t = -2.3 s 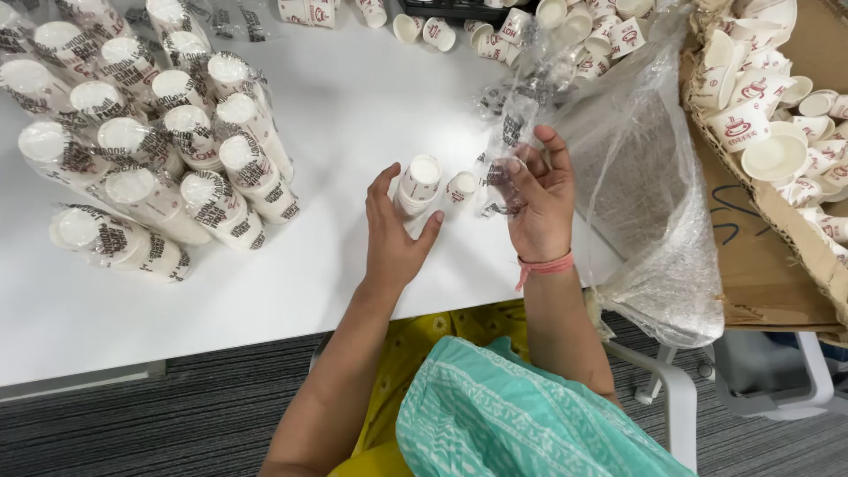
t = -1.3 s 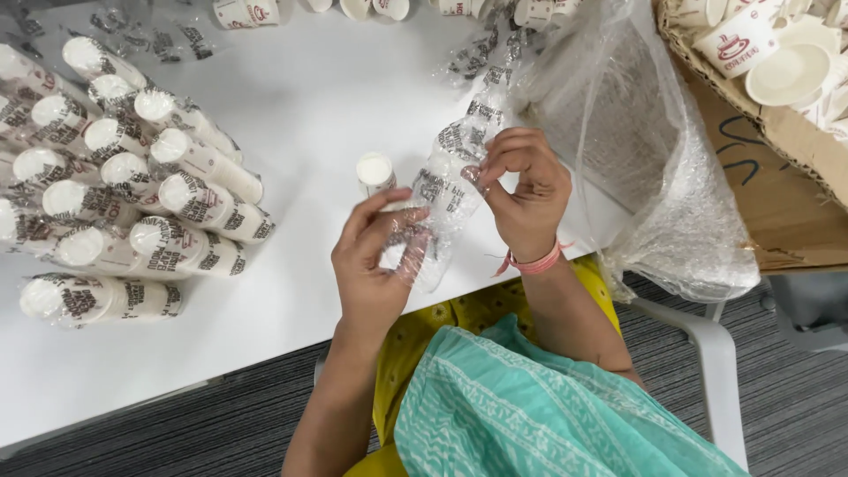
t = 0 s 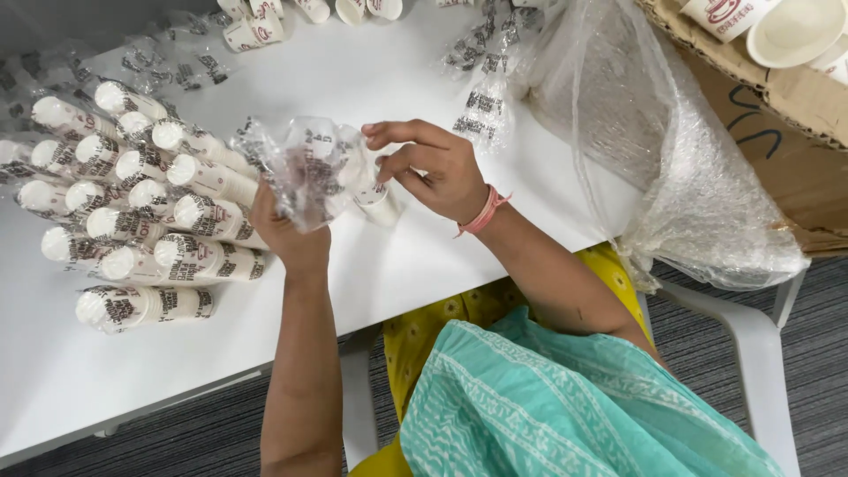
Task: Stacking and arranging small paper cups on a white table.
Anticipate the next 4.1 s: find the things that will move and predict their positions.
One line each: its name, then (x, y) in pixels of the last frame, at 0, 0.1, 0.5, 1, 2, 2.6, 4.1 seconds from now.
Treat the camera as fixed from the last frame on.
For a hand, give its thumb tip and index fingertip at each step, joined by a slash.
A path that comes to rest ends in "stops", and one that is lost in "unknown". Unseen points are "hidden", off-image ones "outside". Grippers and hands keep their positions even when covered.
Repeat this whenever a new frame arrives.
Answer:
tall stack of paper cups: (364, 189) (364, 189) (364, 189) (376, 183) (346, 282) (343, 188) (370, 281)
clear printed plastic sleeve: (307, 166) (320, 182) (349, 200) (373, 172) (337, 239) (347, 166) (377, 274)
left hand: (313, 177)/(303, 162) (328, 186)/(320, 180) (346, 198)/(337, 189) (364, 215)/(357, 196) (352, 267)/(351, 253) (421, 294)/(415, 286) (379, 308)/(354, 265)
right hand: (394, 164)/(386, 176) (395, 178)/(387, 185) (400, 196)/(391, 197) (413, 214)/(410, 212) (405, 302)/(381, 290) (403, 294)/(391, 270) (369, 313)/(359, 279)

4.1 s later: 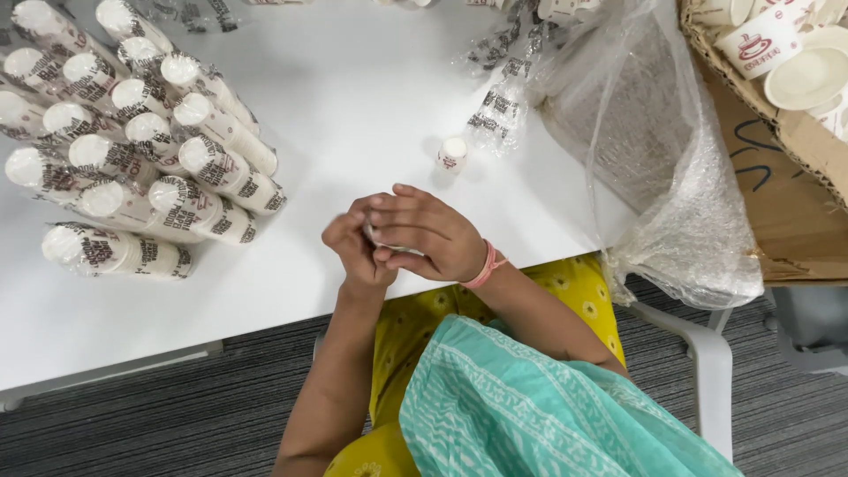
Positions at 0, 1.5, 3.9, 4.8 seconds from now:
tall stack of paper cups: (376, 235) (248, 139) stops
clear printed plastic sleeve: (376, 235) (248, 139) stops
short stack of paper cups: (452, 154) (452, 154) (399, 204) (399, 202)
left hand: (386, 259)/(361, 217) (310, 204)/(302, 199) (404, 186)/(363, 141) (410, 209)/(360, 146)
right hand: (380, 259)/(380, 219) (319, 182)/(301, 148) unknown

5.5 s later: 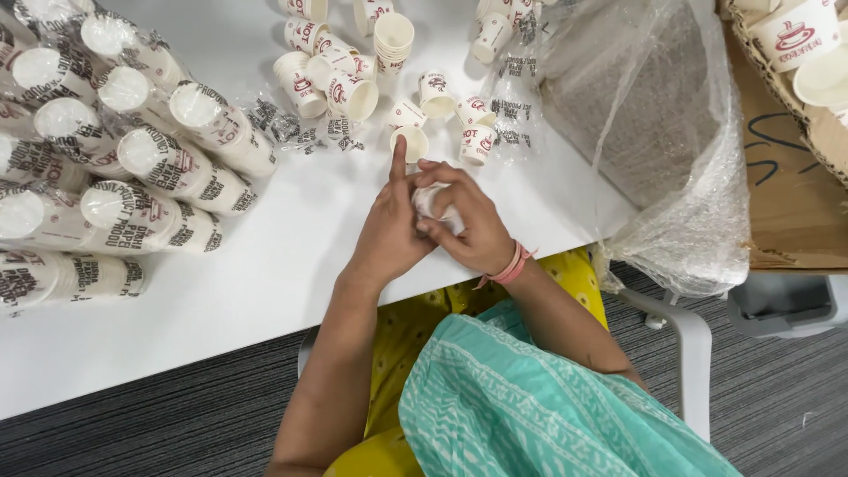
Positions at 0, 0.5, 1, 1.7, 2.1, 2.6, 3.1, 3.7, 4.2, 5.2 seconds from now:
short stack of paper cups: (425, 212) (429, 209) (428, 206) (423, 197) (422, 197) (420, 208) (433, 196) (433, 199) (421, 194) (415, 198)
small paper cup: (477, 144) (455, 170) (435, 194) hidden hidden hidden hidden hidden hidden hidden
small paper cup: (409, 144) (409, 144) (409, 144) (414, 125) (449, 152) hidden hidden hidden hidden hidden
small paper cup: (407, 115) (407, 115) (407, 115) (407, 115) (407, 115) (407, 115) (398, 114) (456, 128) (424, 188) hidden
small paper cup: (476, 111) (476, 111) (476, 111) (476, 111) (476, 111) (476, 111) (476, 111) (476, 111) (476, 111) (450, 148)
left hand: (445, 229)/(394, 139) (446, 232)/(398, 141) (438, 225)/(403, 137) (438, 214)/(389, 136) (436, 211)/(383, 135) (441, 218)/(374, 135) (445, 222)/(425, 172) (452, 229)/(411, 161) (436, 218)/(402, 157) (446, 206)/(408, 155)
right hand: (433, 220)/(453, 209) (458, 177)/(452, 155) (438, 181)/(430, 179) (420, 164)/(415, 146) (444, 173)/(457, 135) (434, 196)/(405, 185) (425, 153)/(396, 112) (439, 140)/(443, 105) (420, 212)/(418, 170) (464, 150)/(475, 139)

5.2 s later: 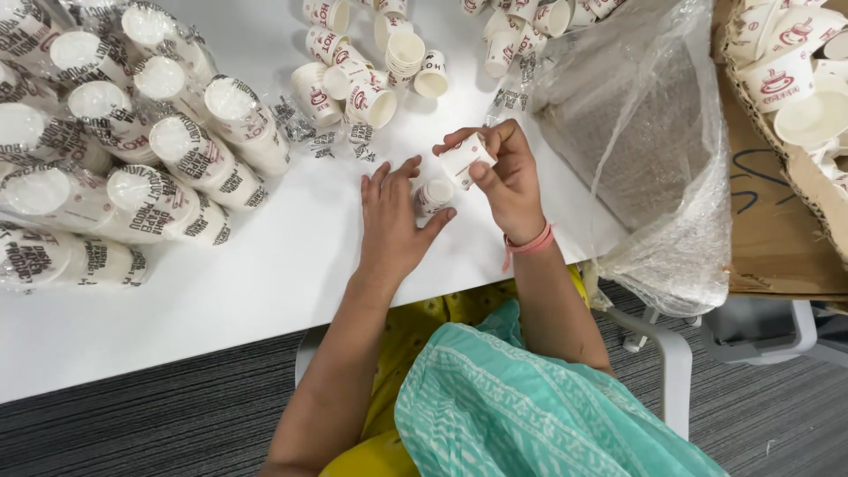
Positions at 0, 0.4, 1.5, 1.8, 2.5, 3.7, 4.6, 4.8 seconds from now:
short stack of paper cups: (433, 197) (433, 197) (433, 197) hidden hidden (421, 198) (407, 198) (403, 199)
small paper cup: (466, 159) (434, 196) hidden hidden hidden hidden hidden hidden
few nested paper cups: (403, 58) (403, 58) (437, 179) (434, 186) (447, 188) (385, 184) (409, 189) hidden
left hand: (451, 215)/(417, 163) (450, 221)/(413, 158) (446, 210)/(420, 170) (442, 215)/(410, 167) (448, 214)/(417, 167) (405, 202)/(361, 165) (419, 208)/(395, 176) (423, 209)/(389, 173)
right hand: (479, 161)/(488, 151) (439, 179)/(444, 166) (443, 169)/(467, 174) (441, 208)/(442, 179) (447, 202)/(442, 154) (420, 221)/(404, 176) (436, 172)/(413, 135) (384, 162)/(370, 122)

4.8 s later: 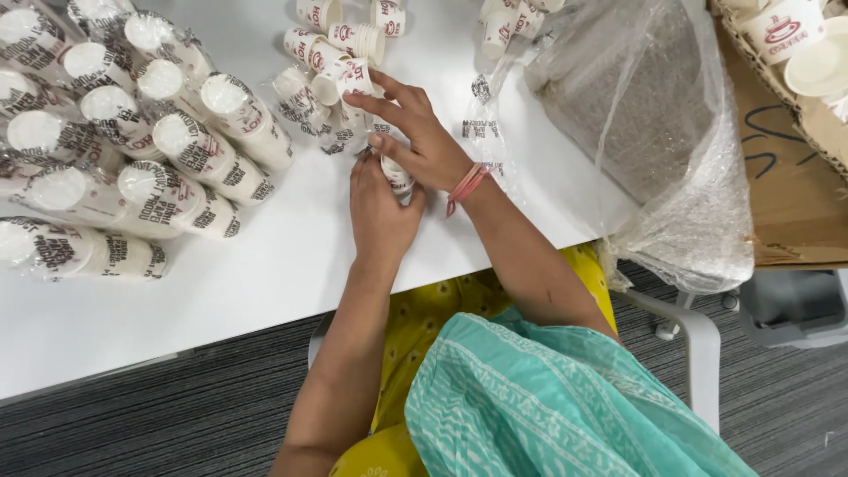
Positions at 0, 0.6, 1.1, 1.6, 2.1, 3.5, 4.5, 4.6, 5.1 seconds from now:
short stack of paper cups: (398, 176) (400, 166) (401, 176) (402, 168) (394, 163) stops
small paper cup: (355, 80) (441, 102) (400, 159) (401, 159) hidden hidden hidden hidden hidden
few nested paper cups: hidden (363, 105) (363, 105) (363, 105) (379, 106) (334, 131) (393, 138) (337, 131) (350, 134)
small paper cup: hidden hidden hidden hidden hidden hidden (446, 125) (448, 121) (391, 157)
left hand: (419, 187)/(384, 152) (417, 184)/(386, 150) (419, 185)/(366, 137) (423, 183)/(385, 151) (402, 181)/(346, 136) (329, 161)/(329, 158) (390, 165)/(380, 169) (340, 161)/(339, 161) (338, 159)/(338, 146)
right hand: (375, 137)/(360, 98) (421, 136)/(438, 79) (408, 186)/(392, 145) (375, 129)/(363, 79) (382, 128)/(401, 110) (387, 184)/(373, 139) (451, 151)/(442, 100) (456, 144)/(452, 92) (388, 182)/(373, 126)

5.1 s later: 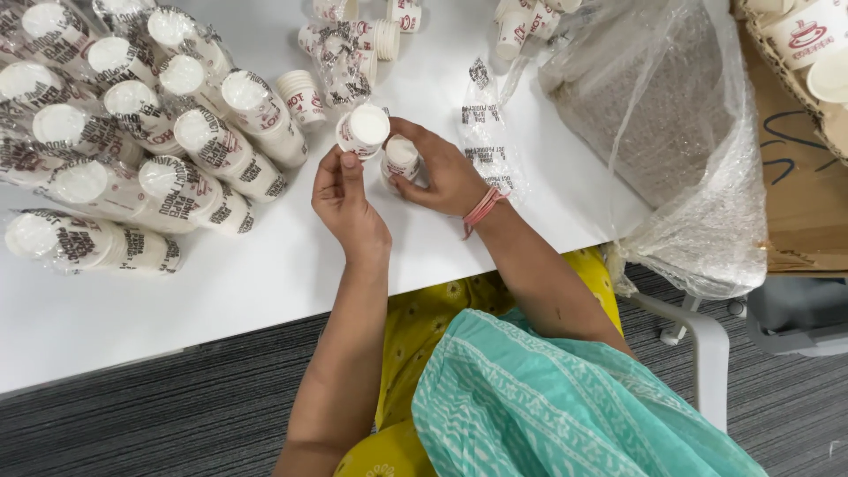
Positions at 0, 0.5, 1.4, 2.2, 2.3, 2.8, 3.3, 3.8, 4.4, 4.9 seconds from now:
short stack of paper cups: (401, 162) (404, 159) (379, 158) (364, 161) (361, 160) (360, 161) (435, 168) (436, 170) (438, 172) hidden
few nested paper cups: (362, 131) (402, 141) hidden hidden hidden hidden hidden hidden hidden hidden
crumpled printed plastic sleeve: (347, 66) (347, 66) (347, 66) (514, 27) (434, 34) stops
several nested paper cups: (302, 99) (302, 99) (302, 99) (302, 99) (302, 99) (300, 98) (496, 111) (445, 177) (351, 154) (431, 174)
left hand: (349, 156)/(350, 143) (379, 150)/(380, 129) (399, 165)/(367, 133) (386, 166)/(351, 141) (385, 168)/(346, 140) (384, 174)/(347, 147) (473, 199)/(421, 137) (451, 199)/(419, 151) (371, 172)/(331, 140) (442, 199)/(403, 148)
right hand: (397, 179)/(384, 124) (390, 189)/(396, 119) (406, 167)/(377, 116) (450, 110)/(447, 58) (414, 108)/(396, 72) (322, 121)/(285, 96) (519, 119)/(513, 78) (447, 188)/(441, 138) (513, 141)/(524, 94) (445, 189)/(447, 124)

